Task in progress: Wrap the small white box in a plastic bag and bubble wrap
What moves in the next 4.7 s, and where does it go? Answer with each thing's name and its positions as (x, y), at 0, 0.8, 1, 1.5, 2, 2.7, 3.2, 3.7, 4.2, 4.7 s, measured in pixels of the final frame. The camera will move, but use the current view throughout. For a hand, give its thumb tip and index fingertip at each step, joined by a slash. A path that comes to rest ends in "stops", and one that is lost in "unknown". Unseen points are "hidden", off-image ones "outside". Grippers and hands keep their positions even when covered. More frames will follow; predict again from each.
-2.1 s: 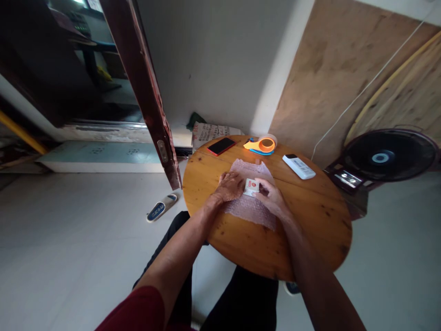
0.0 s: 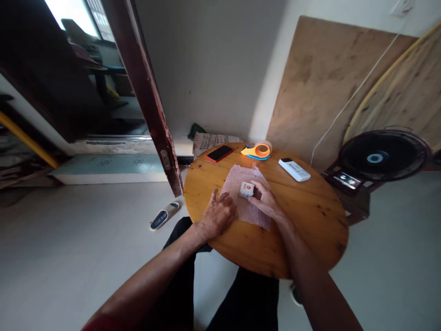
pinkish bubble wrap sheet: (247, 196) (250, 187) (250, 184) (249, 184) (252, 191) stops
left hand: (233, 213)/(234, 214) (238, 185)/(239, 186) (240, 183)/(243, 183) (251, 187)/(244, 188) (250, 194)/(245, 191) (248, 194)/(242, 192) stops
right hand: (249, 198)/(249, 181) (266, 180)/(256, 177) (254, 191)/(254, 181) (257, 186)/(256, 187) (256, 193)/(256, 194) stops

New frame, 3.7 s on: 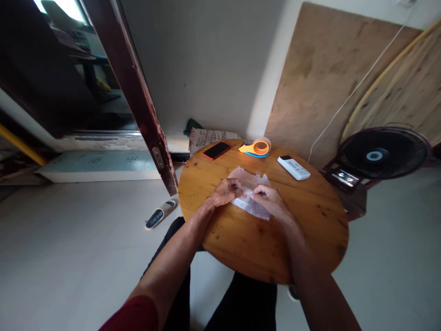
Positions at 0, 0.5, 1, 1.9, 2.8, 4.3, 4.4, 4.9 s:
right hand: (251, 195)/(253, 197) (252, 195)/(255, 198) (252, 193)/(254, 197) (246, 196)/(247, 197) (245, 201)/(245, 198) stops

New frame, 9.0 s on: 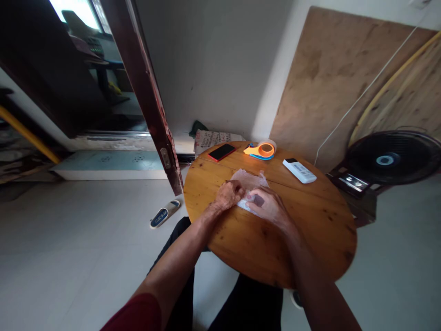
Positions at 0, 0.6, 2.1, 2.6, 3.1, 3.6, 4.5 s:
pinkish bubble wrap sheet: (250, 188) (251, 188) (248, 188) (254, 189) (253, 189) (253, 189) (258, 197)
left hand: (243, 190)/(242, 193) (243, 190)/(244, 190) (232, 187)/(232, 189) (241, 197)/(247, 198) (241, 198)/(249, 198) (244, 197)/(249, 194) (242, 201)/(252, 201)
right hand: (250, 202)/(250, 199) (250, 202)/(250, 198) (249, 202)/(242, 193) (249, 203)/(247, 188) (249, 203)/(249, 186) (250, 204)/(249, 186) (259, 197)/(259, 182)

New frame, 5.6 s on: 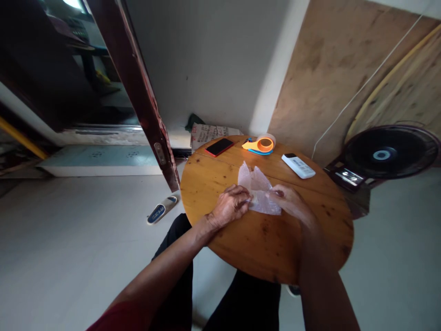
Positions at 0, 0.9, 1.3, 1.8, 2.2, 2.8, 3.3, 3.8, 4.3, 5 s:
right hand: (269, 195)/(270, 196) (263, 193)/(266, 198) (261, 195)/(263, 199) (262, 194)/(263, 198) (261, 197)/(260, 200) (262, 191)/(262, 194) (259, 190)/(258, 190) (259, 190)/(257, 188) (259, 189)/(257, 184) (257, 190)/(258, 175)

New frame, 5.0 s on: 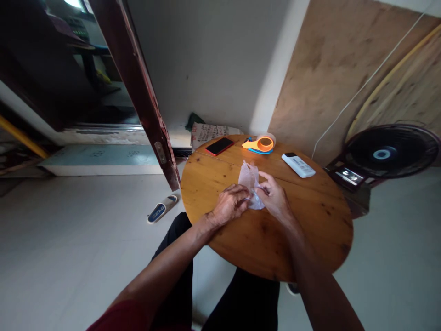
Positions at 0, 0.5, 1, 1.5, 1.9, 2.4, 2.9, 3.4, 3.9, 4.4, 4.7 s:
right hand: (257, 189)/(258, 174) (256, 189)/(254, 177) (262, 198)/(255, 185) (262, 198)/(260, 200) (255, 191)/(254, 194) (254, 198)/(250, 190) (252, 198)/(248, 184) (259, 196)/(254, 179) (257, 180)/(245, 178) (260, 174)/(255, 175) (251, 180)/(246, 173)

